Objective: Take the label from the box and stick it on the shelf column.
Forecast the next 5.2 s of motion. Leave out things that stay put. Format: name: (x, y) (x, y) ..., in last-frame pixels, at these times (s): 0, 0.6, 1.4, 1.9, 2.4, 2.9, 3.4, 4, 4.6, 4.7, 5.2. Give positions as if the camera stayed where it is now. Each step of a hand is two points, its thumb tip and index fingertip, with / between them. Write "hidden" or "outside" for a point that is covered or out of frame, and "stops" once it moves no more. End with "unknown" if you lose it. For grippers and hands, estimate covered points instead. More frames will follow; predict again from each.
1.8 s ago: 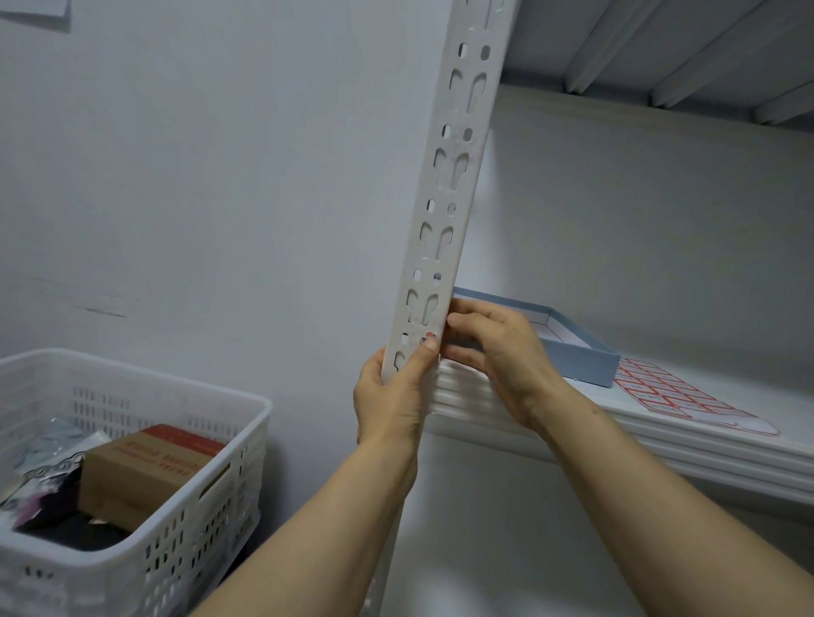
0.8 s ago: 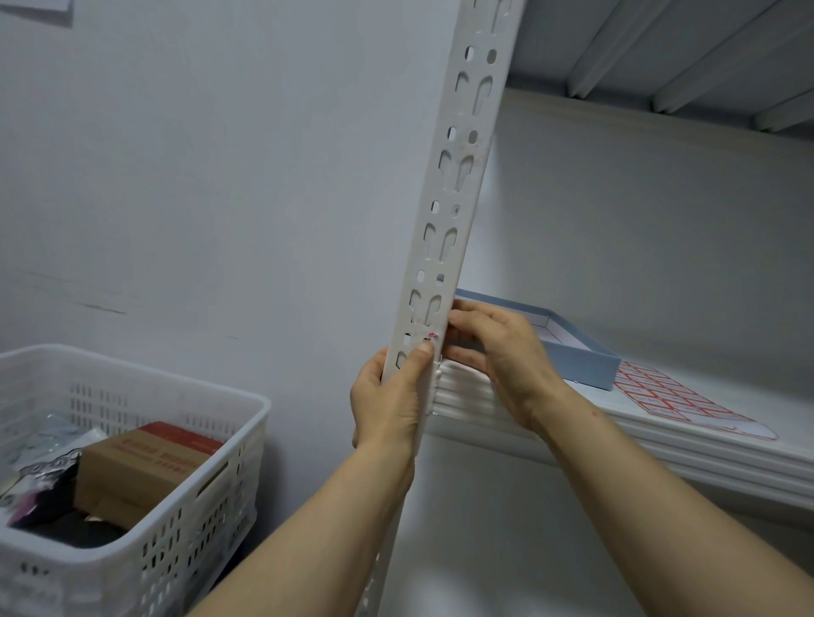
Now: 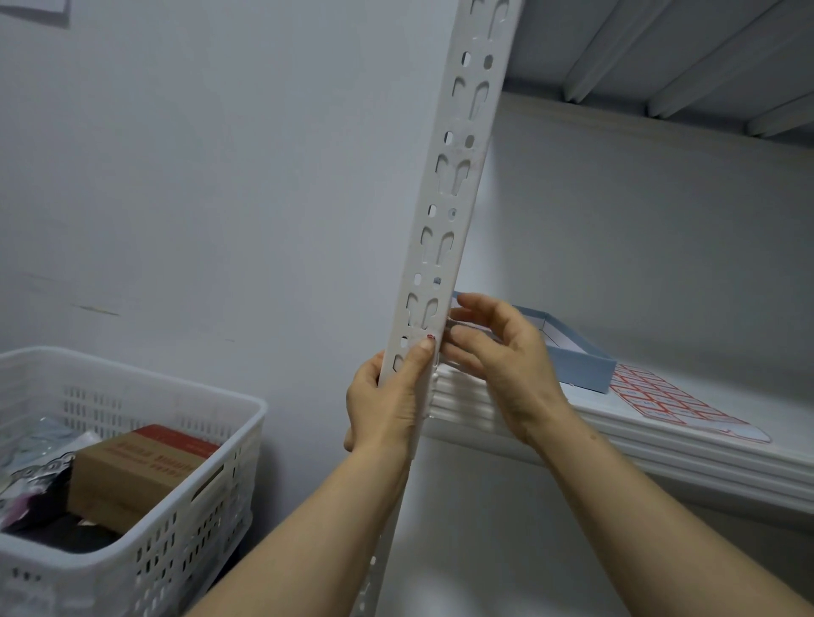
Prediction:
tiny red and white label scrap: (431, 337) (428, 332) (488, 294) (521, 312) (548, 305) (550, 309) (538, 312) hidden hidden hidden hidden
left hand: (435, 333)/(423, 343) (436, 325)/(429, 366) (380, 352)/(385, 354) (448, 329)/(457, 284) (534, 324)/(526, 305) (550, 348)/(525, 300) (553, 350)/(527, 299) (415, 295)/(437, 267) (421, 337)/(430, 306) (421, 334)/(430, 305) (424, 336)/(431, 313)
right hand: (452, 330)/(452, 303) (432, 337)/(427, 317) (492, 292)/(491, 299) (528, 306)/(535, 289) (547, 302)/(557, 294) (563, 305)/(550, 314) (542, 320)/(538, 311) (527, 312)/(544, 315) (463, 321)/(441, 310) (462, 319)/(437, 308) (451, 323)/(432, 314)

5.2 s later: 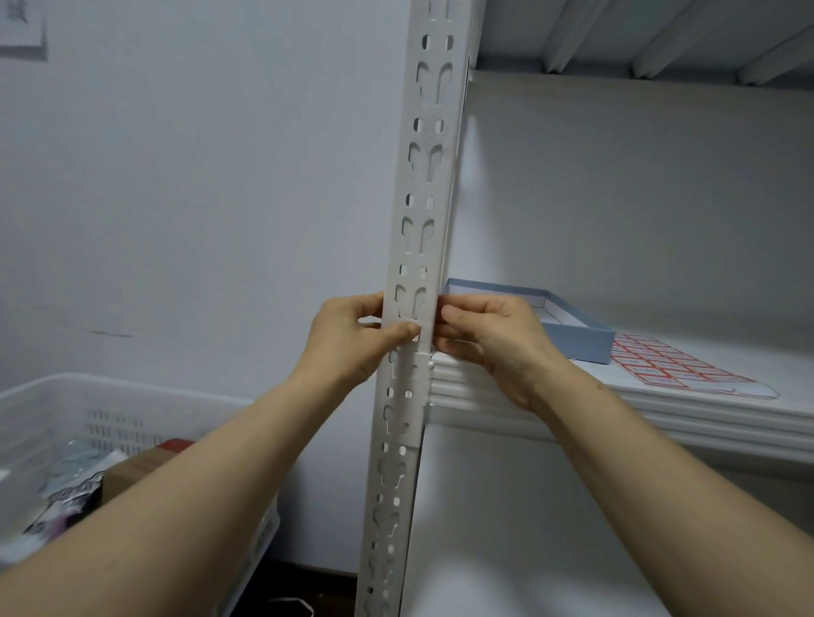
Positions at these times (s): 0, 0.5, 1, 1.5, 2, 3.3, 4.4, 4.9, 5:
left hand: (416, 326)/(420, 303) (427, 322)/(423, 305) (427, 336)/(388, 286) (455, 319)/(385, 257) (411, 251)/(390, 224) (423, 336)/(421, 321) stops
right hand: (440, 311)/(419, 303) (440, 310)/(421, 306) (466, 315)/(452, 306) (452, 318)/(446, 324) (536, 269)/(541, 285) (435, 302)/(417, 305) (436, 298)/(418, 305) stops

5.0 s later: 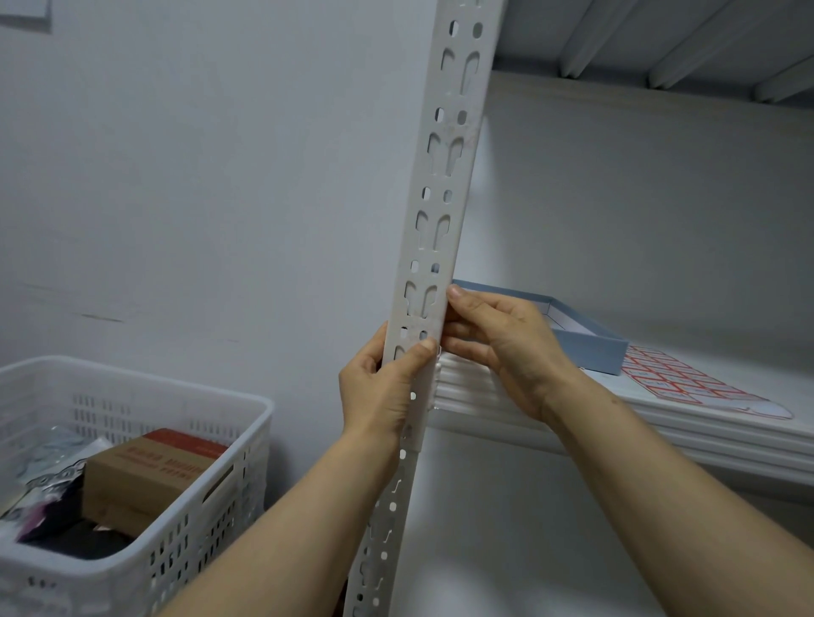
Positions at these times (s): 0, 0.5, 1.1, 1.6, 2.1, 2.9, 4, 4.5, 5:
left hand: (433, 340)/(427, 316) (435, 330)/(430, 312) (436, 337)/(430, 316) (436, 339)/(426, 313) (433, 332)/(430, 312) (435, 333)/(434, 318) (428, 324)/(426, 292) (429, 319)/(424, 313) (443, 318)/(430, 318)
right hand: (449, 290)/(427, 303) (451, 286)/(426, 305) (452, 284)/(426, 304) (453, 282)/(426, 304) (453, 281)/(425, 304) (456, 278)/(426, 300) (453, 280)/(425, 302) (463, 268)/(424, 300) (486, 257)/(431, 299)

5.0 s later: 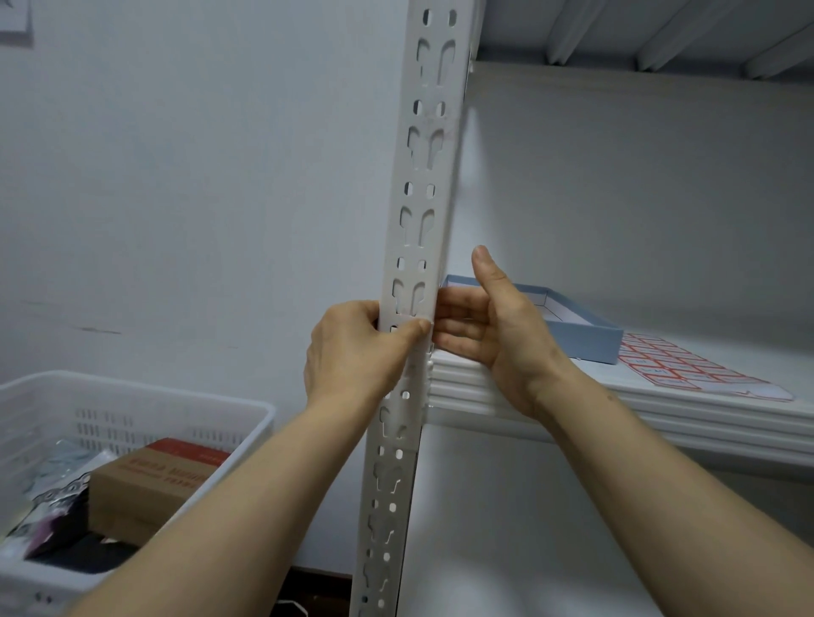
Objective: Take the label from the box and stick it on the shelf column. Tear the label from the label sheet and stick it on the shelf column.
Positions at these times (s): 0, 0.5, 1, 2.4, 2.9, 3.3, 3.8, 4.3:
sheet of red-bordered labels: (691, 366) (691, 366) (691, 366) (691, 366) (691, 366) (691, 366) (691, 366) (724, 354)
left hand: (432, 314)/(420, 314) (439, 303)/(353, 251) (581, 249)/(490, 188) (488, 281)/(491, 282) (496, 293)/(509, 281) (500, 290)/(505, 284) (616, 287)/(628, 260) (718, 416)/(697, 397)
right hand: (473, 250)/(420, 296) (498, 295)/(461, 314) (582, 242)/(563, 250) (519, 278)/(540, 284) (528, 307)/(519, 307) (524, 282)/(519, 291) (680, 299)/(668, 301) (748, 346)/(745, 343)

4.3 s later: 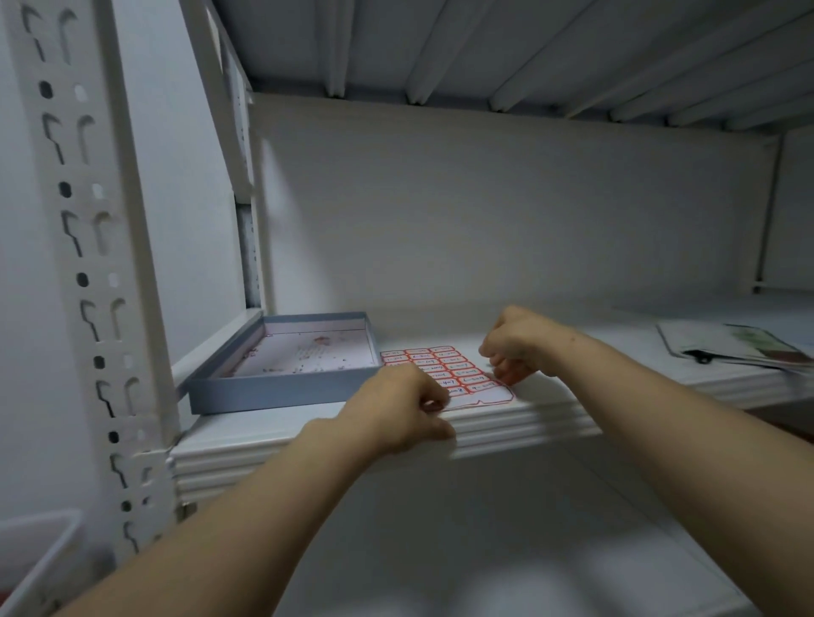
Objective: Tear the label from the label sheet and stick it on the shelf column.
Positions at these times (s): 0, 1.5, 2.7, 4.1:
sheet of red-bordered labels: (448, 377) (468, 433) (449, 423) (446, 412)
red-bordered label marked S-506: hidden (422, 416) (409, 413) (396, 410)
left hand: (454, 430)/(439, 416) (415, 436)/(414, 387) (397, 409)/(389, 386) (418, 431)/(432, 444)
right hand: (487, 353)/(491, 347) (438, 431)/(430, 388) (432, 415)/(423, 397) (428, 433)/(414, 411)

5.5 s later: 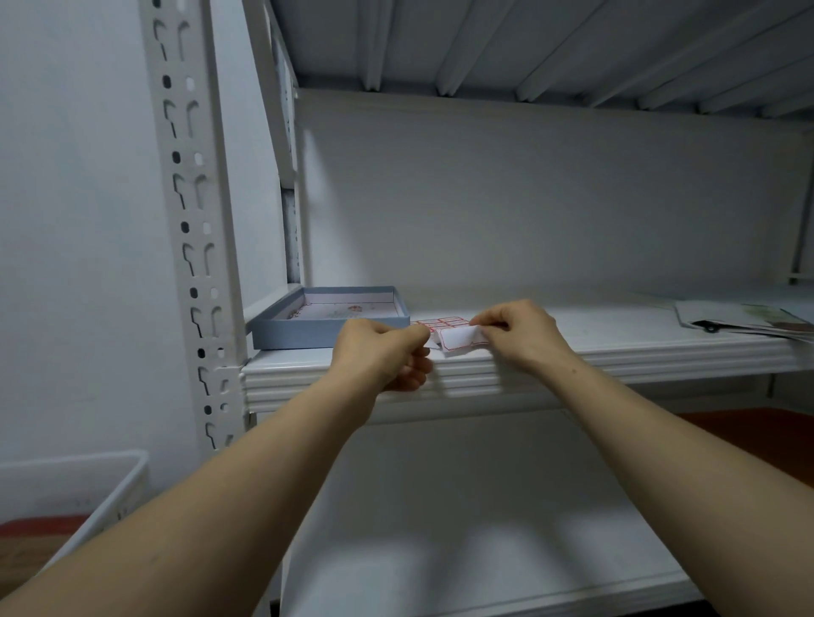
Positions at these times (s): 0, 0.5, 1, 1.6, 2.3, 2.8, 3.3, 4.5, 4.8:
red-bordered label marked S-506: (429, 331) (409, 329) (388, 328) (375, 335) (263, 373) (215, 363) (214, 349) (219, 344) (218, 344)
left hand: (422, 340)/(428, 358) (400, 333)/(408, 347) (379, 333)/(380, 340) (362, 333)/(371, 342) (261, 388)/(250, 401) (200, 367)/(205, 378) (213, 350)/(197, 369) (208, 340)/(206, 362) (208, 340)/(204, 362)
right hand: (483, 327)/(465, 323) (462, 335)/(477, 369) (406, 332)/(410, 318) (384, 327)/(391, 338) (280, 364)/(278, 368) (233, 350)/(229, 371) (233, 335)/(230, 352) (237, 330)/(240, 343) (235, 328)/(239, 340)

